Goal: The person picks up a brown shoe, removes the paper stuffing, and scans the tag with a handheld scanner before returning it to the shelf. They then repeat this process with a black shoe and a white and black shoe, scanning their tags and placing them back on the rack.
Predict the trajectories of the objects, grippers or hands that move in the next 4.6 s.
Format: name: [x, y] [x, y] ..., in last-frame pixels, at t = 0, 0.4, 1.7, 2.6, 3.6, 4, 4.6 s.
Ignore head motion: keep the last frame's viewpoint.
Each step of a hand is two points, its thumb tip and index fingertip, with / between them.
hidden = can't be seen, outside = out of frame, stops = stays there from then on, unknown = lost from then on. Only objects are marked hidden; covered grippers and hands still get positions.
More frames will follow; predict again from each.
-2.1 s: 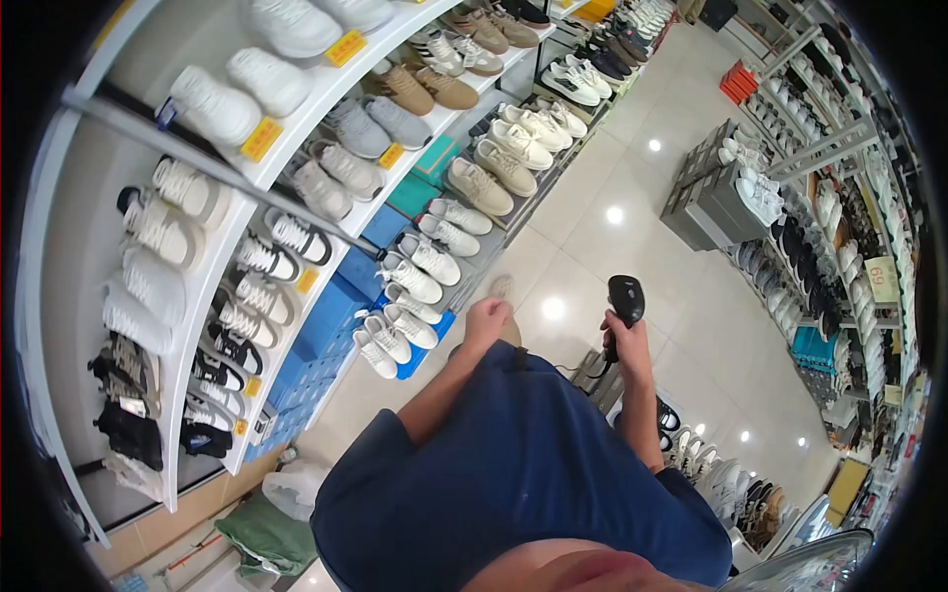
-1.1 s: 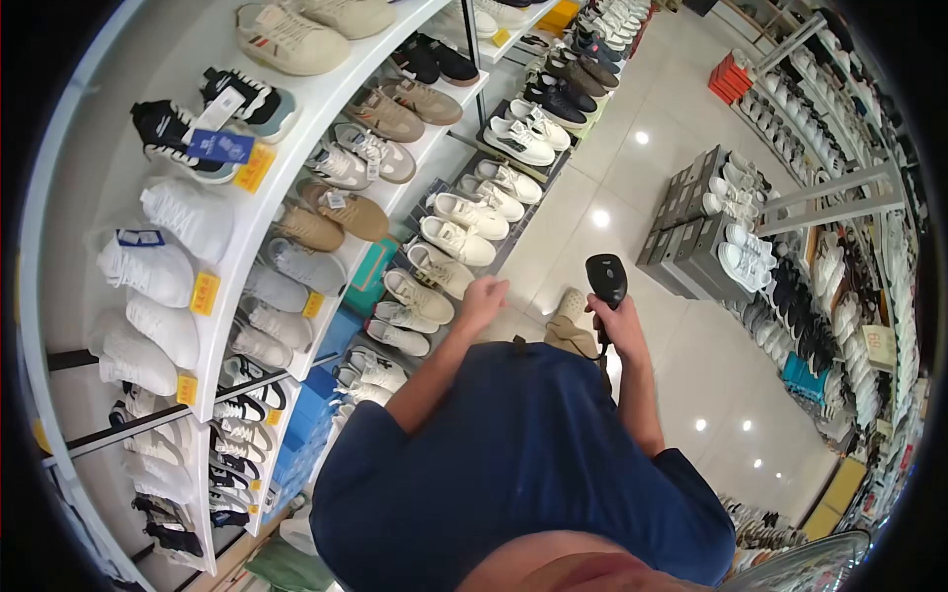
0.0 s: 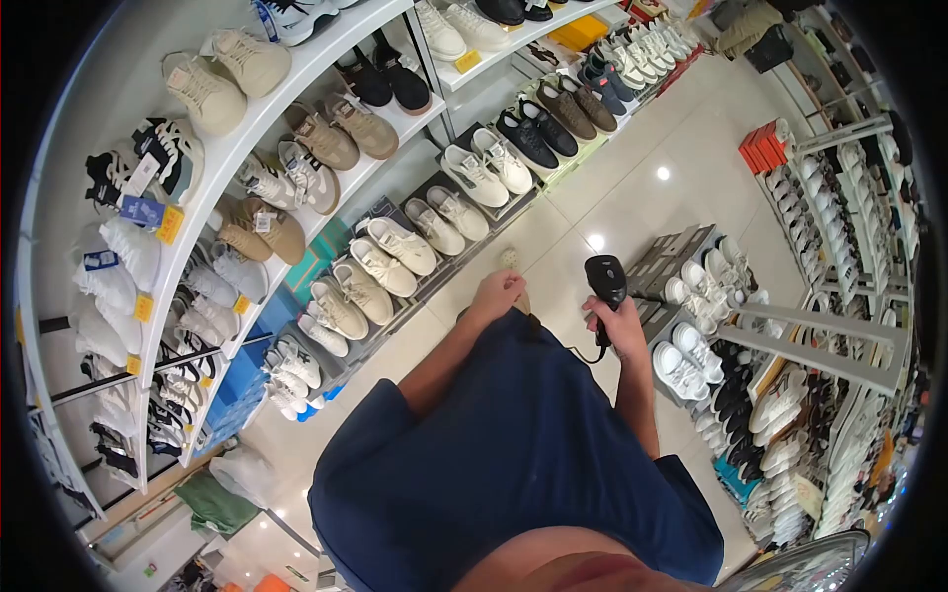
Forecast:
black handheld barcode scanner: [604, 286] [627, 198] [633, 103] [619, 61] [570, 85] [587, 82] [598, 86]
dark brown leather shoe: [566, 111] [566, 111] [568, 112] [578, 84] [570, 128] [590, 132] [596, 136]
white shoe stuffing insert: hidden hidden [550, 90] [552, 54] hidden hidden hidden
left hand: [522, 281]/[521, 283] [544, 194]/[543, 200] [571, 96]/[557, 93] [571, 76]/[564, 77] [536, 100]/[511, 84] [553, 123]/[527, 98] [560, 113]/[535, 99]
right hand: [592, 301]/[589, 305] [613, 212]/[611, 220] [629, 110]/[633, 116] [613, 69]/[609, 75] [569, 97]/[552, 107] [587, 91]/[569, 109] [597, 98]/[577, 108]

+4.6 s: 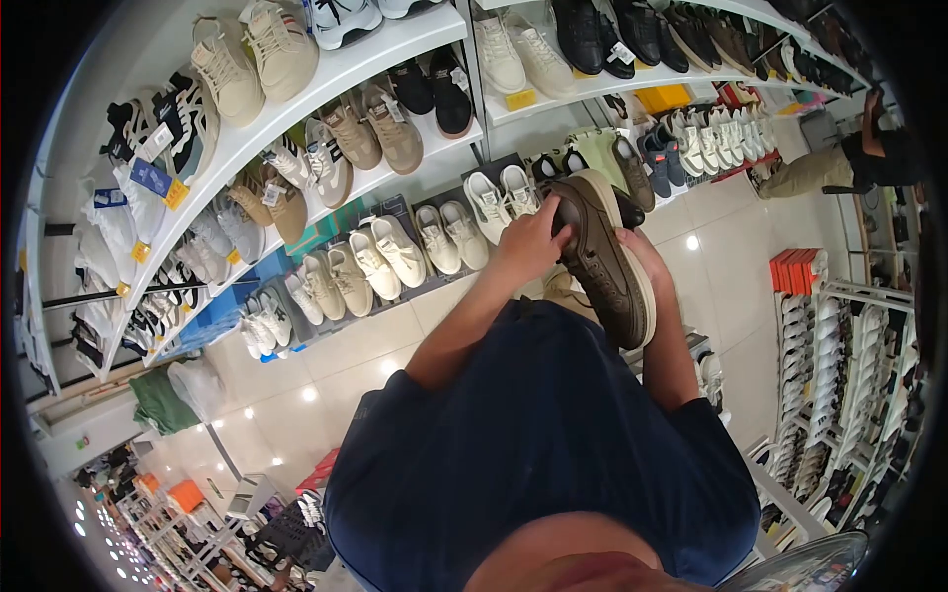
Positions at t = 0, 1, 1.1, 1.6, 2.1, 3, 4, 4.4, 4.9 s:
black handheld barcode scanner: [628, 212] [566, 195] [567, 193] [577, 171] [597, 171] [597, 190] [590, 191] [607, 202] [590, 202]
dark brown leather shoe: [603, 259] [548, 244] [548, 242] [556, 223] [572, 213] [568, 231] [561, 237] [573, 242] [558, 248]
white shoe stuffing insert: hidden hidden hidden [511, 214] [518, 190] [493, 231] [483, 291] [496, 296] [480, 303]
left hand: [571, 230]/[553, 201] [503, 210]/[493, 201] [501, 203]/[493, 200] [505, 188]/[500, 191] [518, 200]/[511, 174] [503, 245]/[512, 210] [531, 268]/[545, 222] [543, 269]/[546, 245] [537, 286]/[543, 263]
right hand: [617, 229]/[597, 222] [551, 214]/[547, 203] [552, 213]/[551, 202] [559, 200]/[559, 180] [581, 190]/[575, 180] [581, 208]/[561, 202] [573, 214]/[565, 197] [589, 223]/[578, 212] [572, 232]/[565, 206]

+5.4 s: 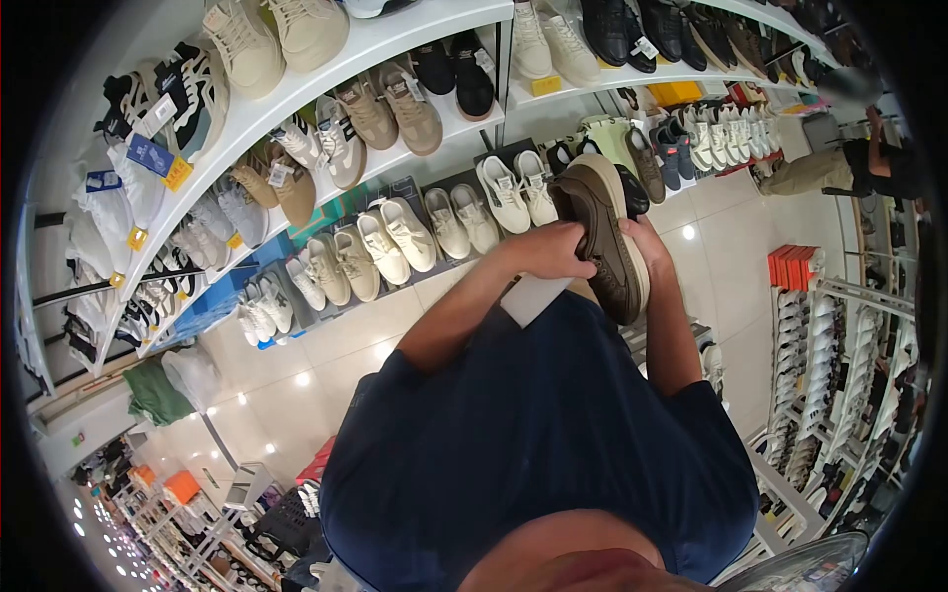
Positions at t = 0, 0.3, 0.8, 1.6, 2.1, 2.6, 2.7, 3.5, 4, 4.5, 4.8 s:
black handheld barcode scanner: [634, 197] [638, 193] [648, 184] [656, 188] [645, 186] [639, 178] [639, 177] [644, 172] [646, 177] [647, 174] [638, 176]
dark brown leather shoe: [604, 240] [609, 236] [623, 226] [626, 233] [618, 235] [612, 225] [609, 224] [615, 221] [620, 223] [618, 222] [610, 222]
white shoe stuffing insert: [532, 296] [541, 296] [550, 279] [593, 178] [592, 183] [559, 166] [556, 164] [574, 161] [578, 175] [582, 181] [571, 191]
left hand: [588, 269]/[586, 243] [600, 266]/[592, 245] [610, 255]/[603, 231] [594, 160]/[570, 145] [578, 156]/[574, 148] [578, 169]/[540, 135] [576, 162]/[538, 130] [589, 169]/[565, 149] [590, 178]/[571, 169] [569, 168]/[543, 139] [579, 181]/[582, 168]
right hand: [617, 220]/[608, 203] [622, 217]/[613, 199] [628, 211]/[626, 181] [639, 205]/[617, 197] [629, 202]/[610, 194] [623, 195]/[613, 179] [621, 194]/[613, 178] [625, 186]/[616, 172] [627, 192]/[620, 175] [632, 196]/[614, 176] [626, 203]/[607, 182]

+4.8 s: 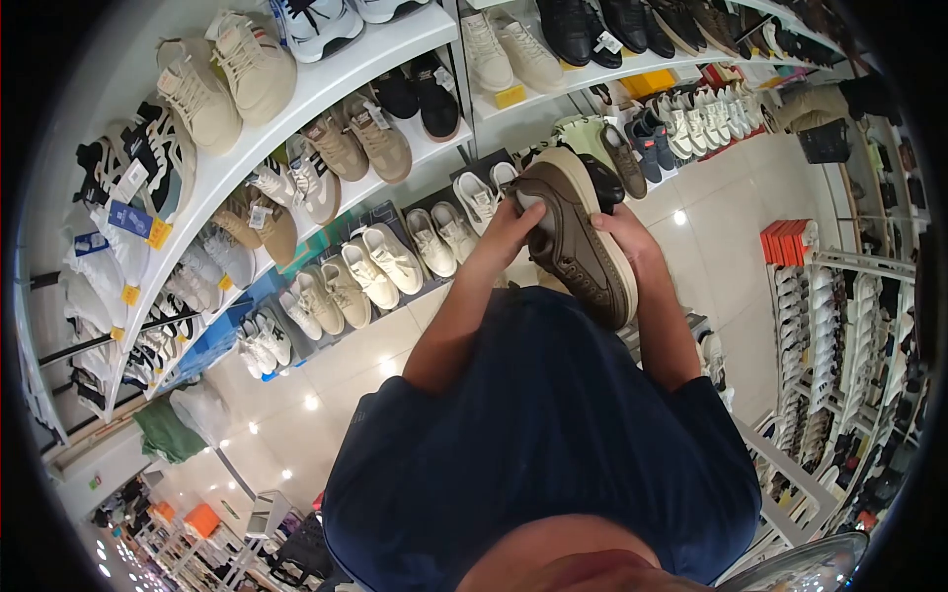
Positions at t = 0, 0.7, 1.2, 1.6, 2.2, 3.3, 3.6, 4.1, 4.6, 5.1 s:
black handheld barcode scanner: [604, 186] [663, 171] [686, 180] [673, 197] [676, 192] [572, 234] [510, 313] [443, 363] [384, 369] [325, 321]
dark brown leather shoe: [578, 240] [586, 198] [618, 159] [613, 152] [601, 160] stops
white shoe stuffing insert: [536, 212] [544, 170] [599, 144] [601, 141] [587, 143] hidden hidden hidden hidden hidden
left hand: [541, 202]/[545, 185] [533, 154]/[534, 161] [596, 130]/[573, 130] [600, 132]/[571, 131] [592, 155]/[584, 155] [511, 270]/[515, 270] [453, 352]/[458, 347] [410, 408]/[414, 396] [394, 415]/[398, 405] [329, 372]/[335, 363]
right hand: [592, 218]/[574, 195] [654, 180]/[648, 183] [678, 191]/[678, 195] [668, 206]/[671, 211] [671, 201]/[674, 205] [582, 257]/[573, 243] [526, 335]/[515, 317] [464, 380]/[454, 361] [404, 386]/[398, 367] [342, 336]/[338, 319]

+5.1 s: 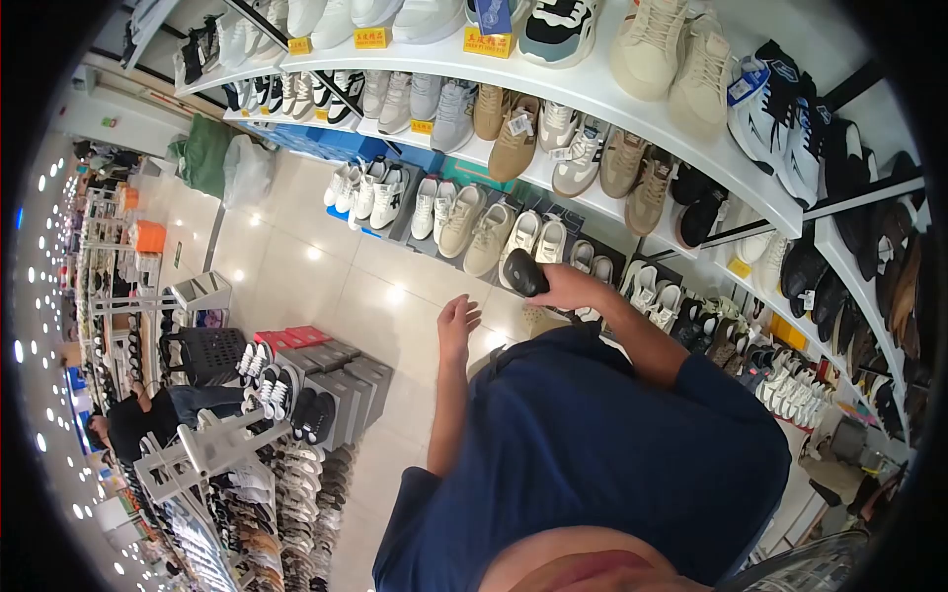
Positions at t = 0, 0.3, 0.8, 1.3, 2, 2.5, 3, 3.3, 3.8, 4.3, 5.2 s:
black handheld barcode scanner: [527, 275] [514, 253] [486, 234] [559, 241] [619, 261] [658, 276] [672, 267] [664, 281] [643, 259] [638, 254] [695, 261]
tan sneaker with orange stripe: [622, 161] [622, 161] [622, 161] [622, 161] [623, 175] [634, 183] [624, 256] [625, 274] [596, 262] [590, 268] [620, 239]
left hand: [463, 301]/[469, 297] [463, 291]/[469, 288] [436, 266]/[442, 266] [502, 205]/[505, 207] [632, 148]/[629, 141] [637, 160]/[637, 152] [617, 256]/[617, 247] [605, 294]/[606, 280] [593, 306]/[599, 265] [591, 286]/[602, 259] [578, 270]/[573, 229]
right hand: [532, 302]/[535, 284] [517, 279]/[521, 263] [477, 260]/[485, 243] [540, 259]/[551, 251] unknown

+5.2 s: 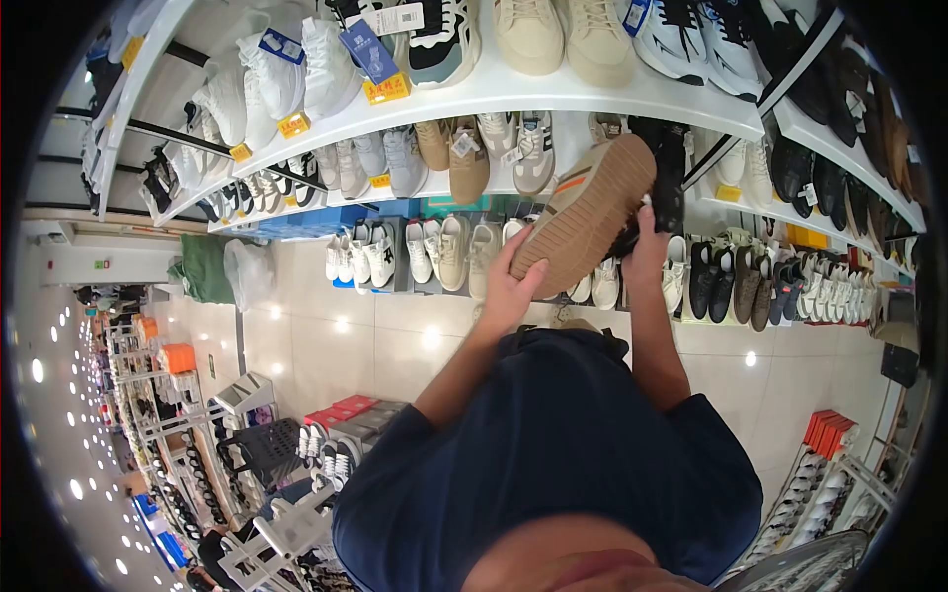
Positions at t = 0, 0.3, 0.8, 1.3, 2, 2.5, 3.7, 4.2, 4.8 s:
black handheld barcode scanner: [665, 207] [682, 197] [680, 194] [684, 201] [664, 217] [670, 218] [659, 229] [623, 263] [651, 301]
tan sneaker with orange stripe: [585, 216] [598, 231] [594, 251] [582, 255] [552, 253] [539, 255] [547, 274] [520, 289] [543, 179]
left hand: [547, 264]/[528, 227] [563, 283]/[547, 240] [565, 292]/[549, 251] [552, 297]/[533, 249] [513, 298]/[500, 254] [433, 251]/[465, 231] [488, 296]/[486, 263] [501, 325]/[512, 308] [543, 215]/[540, 207]
right hand: [646, 207]/[648, 197] [665, 207]/[666, 188] [661, 213]/[658, 176] [662, 226]/[655, 176] [650, 229]/[641, 205] [655, 249]/[651, 200] [647, 232]/[635, 222] [603, 265]/[610, 250] [631, 306]/[636, 293]

